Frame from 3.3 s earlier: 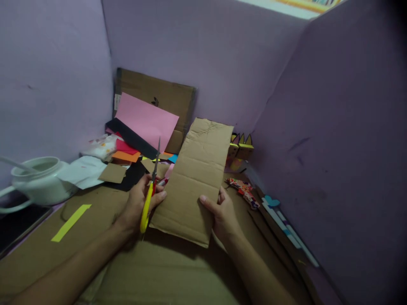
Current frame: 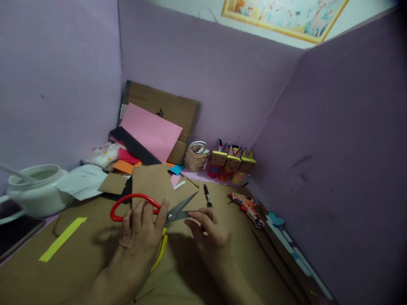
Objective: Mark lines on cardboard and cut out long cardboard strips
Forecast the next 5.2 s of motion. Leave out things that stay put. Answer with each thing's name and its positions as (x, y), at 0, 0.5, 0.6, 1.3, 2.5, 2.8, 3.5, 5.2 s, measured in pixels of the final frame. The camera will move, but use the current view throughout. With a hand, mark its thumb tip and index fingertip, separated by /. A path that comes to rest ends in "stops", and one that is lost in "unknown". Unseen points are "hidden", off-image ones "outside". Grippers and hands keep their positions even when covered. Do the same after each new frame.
scissors with red and yellow handles: (165, 219) (158, 213) (148, 203) (133, 197) (152, 198) (161, 206) (188, 229) hidden
long creased cardboard piece: (167, 230) (167, 230) (167, 230) (167, 230) (243, 179) (289, 175) (268, 180) (262, 182)
left hand: (147, 221)/(164, 199) (143, 218)/(155, 193) (137, 212)/(145, 187) (135, 203)/(135, 199) (158, 200)/(156, 192) unknown
right hand: (192, 218)/(187, 218) (192, 222)/(190, 229) (187, 234)/(183, 241) (187, 217)/(191, 208) (240, 197)/(241, 189) (269, 196)/(268, 193) (250, 201)/(247, 201) (249, 203)/(246, 204)

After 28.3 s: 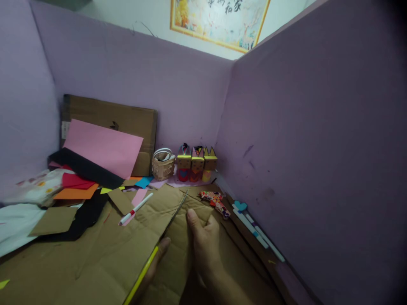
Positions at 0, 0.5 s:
long creased cardboard piece: (165, 250) (171, 262)
right hand: (189, 209)/(186, 207) (192, 202)/(192, 201)

